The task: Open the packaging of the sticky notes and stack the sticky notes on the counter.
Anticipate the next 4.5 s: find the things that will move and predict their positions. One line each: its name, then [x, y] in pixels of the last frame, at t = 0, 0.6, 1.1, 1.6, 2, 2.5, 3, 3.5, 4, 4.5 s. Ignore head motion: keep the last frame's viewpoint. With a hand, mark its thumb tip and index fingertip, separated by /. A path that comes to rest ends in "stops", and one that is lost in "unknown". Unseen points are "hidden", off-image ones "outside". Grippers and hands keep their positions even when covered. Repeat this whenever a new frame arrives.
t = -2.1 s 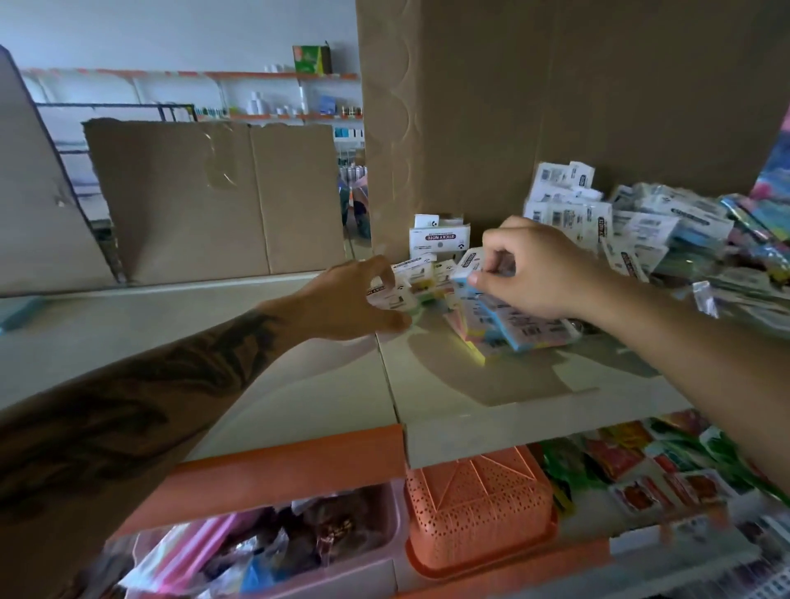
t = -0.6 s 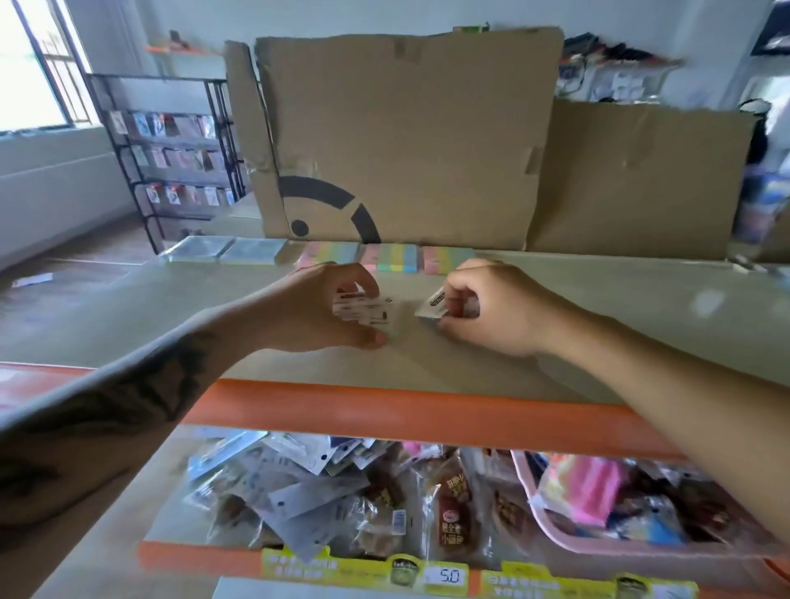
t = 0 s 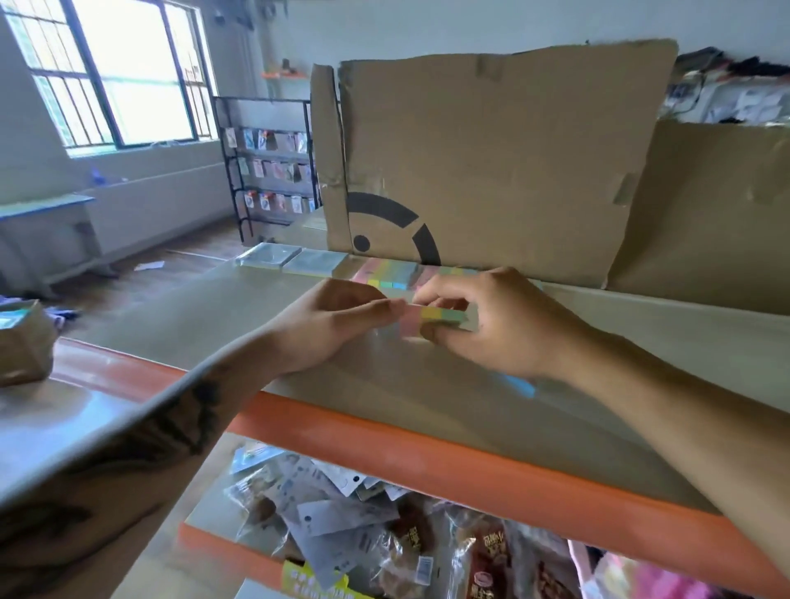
pastel striped sticky note pack: [430, 317] [421, 289] [449, 317] [524, 271] [515, 286] stops
pastel striped sticky note pack: [516, 382] [516, 382] [516, 382] [516, 382] [516, 382] [516, 382] [492, 348] [464, 331] [472, 339] [443, 281]
left hand: [408, 304]/[388, 328] [382, 295]/[393, 289] [426, 275]/[434, 289] [451, 357]/[442, 315] [451, 360]/[441, 316] [461, 353]/[450, 327] [458, 348]/[460, 330] [443, 305]/[449, 321] [462, 388]/[469, 293] [434, 301]/[441, 258]
right hand: [419, 331]/[411, 311] [425, 310]/[442, 284] [457, 366]/[452, 302] [519, 295]/[523, 270] [510, 304]/[508, 285] [487, 333]/[506, 308] [500, 339]/[504, 340] [477, 396]/[481, 306] [477, 386]/[495, 314] [489, 376]/[510, 308]

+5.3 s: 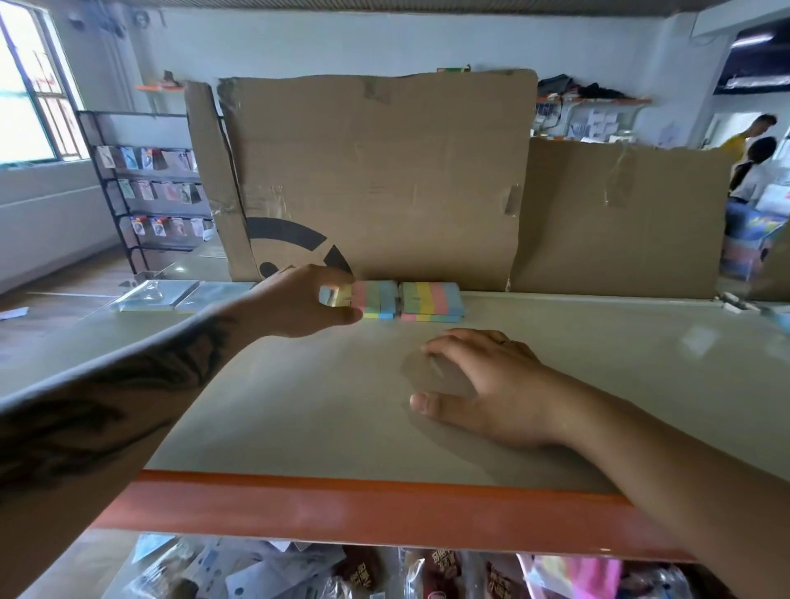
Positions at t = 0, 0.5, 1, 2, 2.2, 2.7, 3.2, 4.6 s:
pastel striped sticky note pack: hidden hidden hidden outside outside outside [729, 393] [419, 303]
pastel striped sticky note pack: hidden hidden hidden outside outside outside outside [514, 339]
left hand: [360, 310]/[355, 274] [364, 306]/[359, 278] [596, 337]/[549, 294] outside outside outside [662, 414]/[627, 360] [385, 325]/[383, 311]
right hand: [411, 396]/[418, 344] [409, 397]/[420, 346] [679, 390]/[643, 341] outside outside outside [747, 350]/[731, 356] [425, 318]/[438, 302]

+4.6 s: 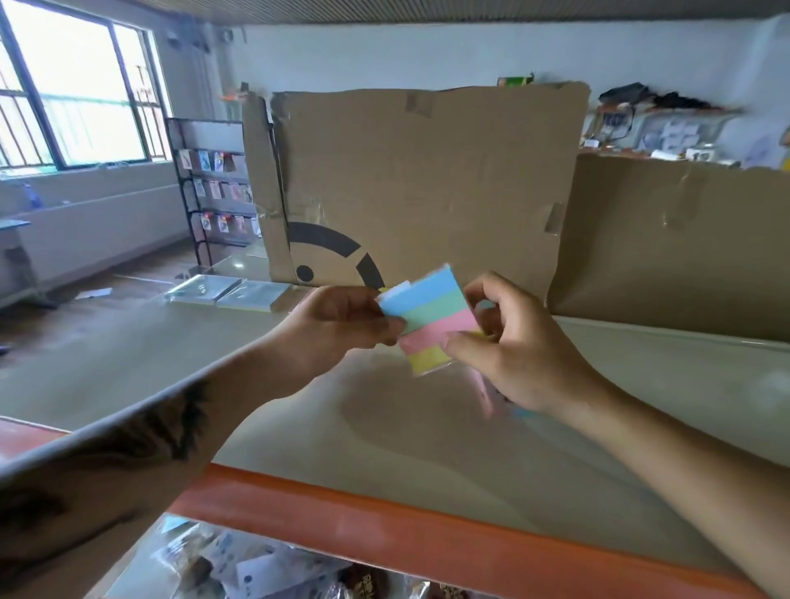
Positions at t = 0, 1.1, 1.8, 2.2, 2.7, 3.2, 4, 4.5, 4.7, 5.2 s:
pastel striped sticky note pack: [431, 320] [323, 289] [336, 298] [335, 305] [335, 305] [335, 305] hidden hidden hidden hidden
pastel striped sticky note pack: [496, 395] [496, 395] [496, 395] [520, 388] [506, 367] [488, 317] [349, 277] [333, 291] stops
left hand: [401, 337]/[404, 322] [310, 316]/[324, 267] [322, 321]/[348, 272] [423, 365]/[445, 322] [466, 380]/[470, 363] [479, 371]/[446, 303] [337, 329]/[351, 257] [316, 322]/[337, 269] [310, 318]/[332, 273] [319, 326]/[339, 284]
right hand: [444, 335]/[459, 319] [391, 419]/[409, 395] [406, 425]/[403, 383] [519, 431]/[507, 368] [504, 349]/[515, 366] [488, 327]/[500, 311] [428, 392]/[441, 391] [425, 425]/[423, 396] [428, 429]/[423, 397] [401, 318]/[398, 297]

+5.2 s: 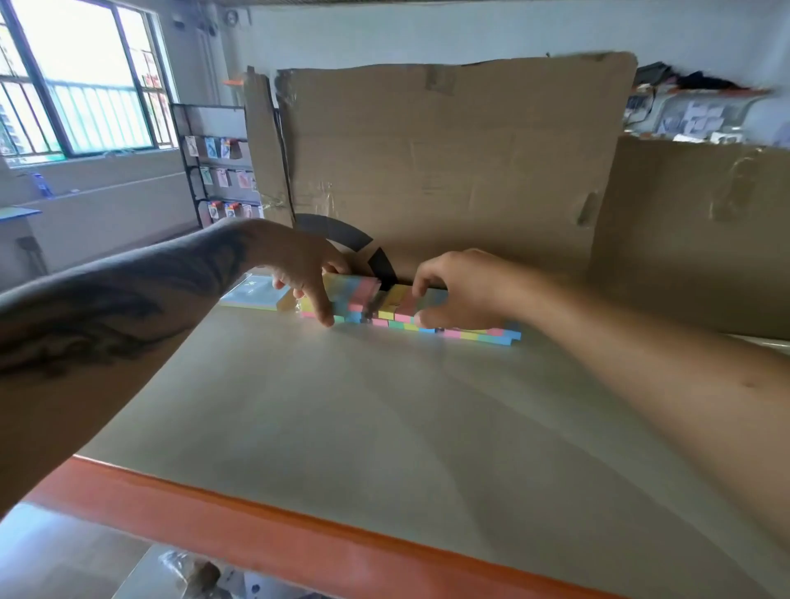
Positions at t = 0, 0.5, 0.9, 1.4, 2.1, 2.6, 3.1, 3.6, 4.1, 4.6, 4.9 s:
pastel striped sticky note pack: [489, 326] [489, 326] [489, 326] [479, 318] stops
left hand: [329, 327]/[349, 280] [331, 325]/[347, 287] [331, 325]/[351, 283] [397, 308]/[408, 282] [424, 304]/[425, 289] [671, 365]/[622, 323] outside outside outside outside outside
right hand: [417, 320]/[414, 297] [404, 323]/[391, 303] [408, 318]/[403, 297] [473, 334]/[470, 308] [467, 339]/[462, 308] [727, 421]/[701, 361] outside outside outside outside outside

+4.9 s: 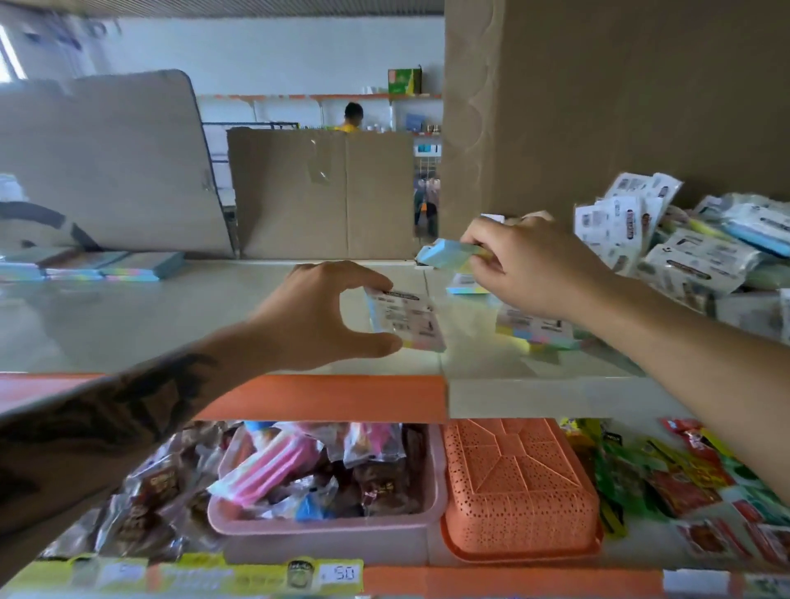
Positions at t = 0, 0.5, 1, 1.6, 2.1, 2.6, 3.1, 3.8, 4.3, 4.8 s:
pastel striped sticky note pack: [405, 320] [139, 313] [84, 322] [76, 270] [52, 288] [30, 284] [71, 254] stops
pastel striped sticky note pack: [449, 254] [211, 272] [126, 300] [123, 312] [123, 312] [123, 312] [123, 312] [123, 312] [133, 312] [58, 301]
left hand: [403, 343]/[392, 286] [107, 331]/[135, 288] [47, 342]/[81, 298] [67, 304]/[69, 302] [45, 267]/[62, 276] outside/[36, 277] outside/[24, 291] outside/[25, 293] [38, 340]/[70, 295] [24, 304]/outside
right hand: [477, 251]/[467, 244] [222, 268]/[231, 260] [98, 318]/[124, 309] [68, 280]/[84, 271] [59, 322]/[72, 260] [24, 316]/[34, 270] [63, 265]/[76, 245] [71, 286]/[88, 271] [102, 336]/[130, 296] [6, 284]/[36, 279]

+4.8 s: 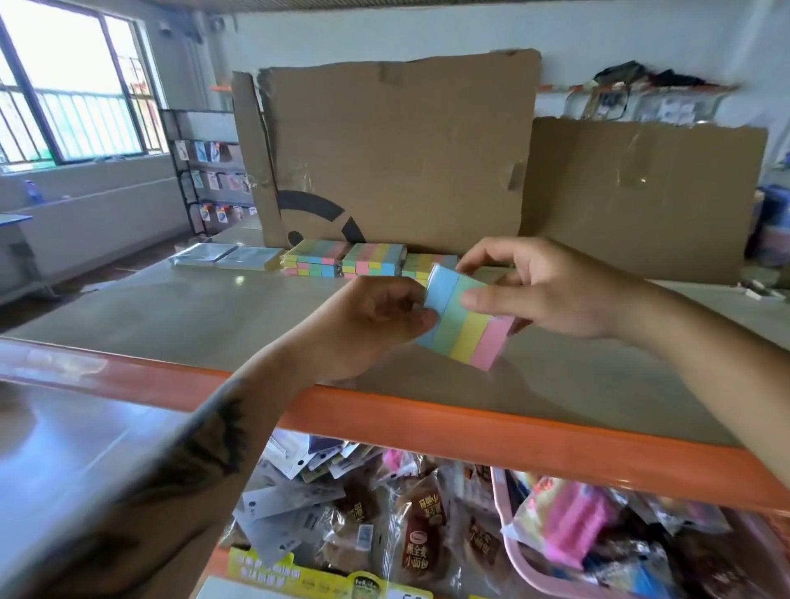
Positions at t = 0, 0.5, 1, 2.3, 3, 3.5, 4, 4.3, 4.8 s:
pastel striped sticky note pack: [465, 317] [443, 274] [440, 316] [432, 260] stops
pastel striped sticky note pack: hidden hidden hidden hidden outside outside outside outside [434, 305]
sticky note pack with white label: hidden hidden hidden hidden hidden outside outside outside [528, 290]
left hand: [436, 318]/[419, 334] [404, 291]/[411, 294] [422, 288]/[415, 301] [410, 357]/[400, 300] outside outside outside outside/[739, 300] [437, 336]/[426, 283]
right hand: [455, 298]/[458, 292] [446, 289]/[486, 275] [439, 352]/[431, 286] [437, 287]/[433, 248] outside outside outside outside [533, 323]/[520, 286]

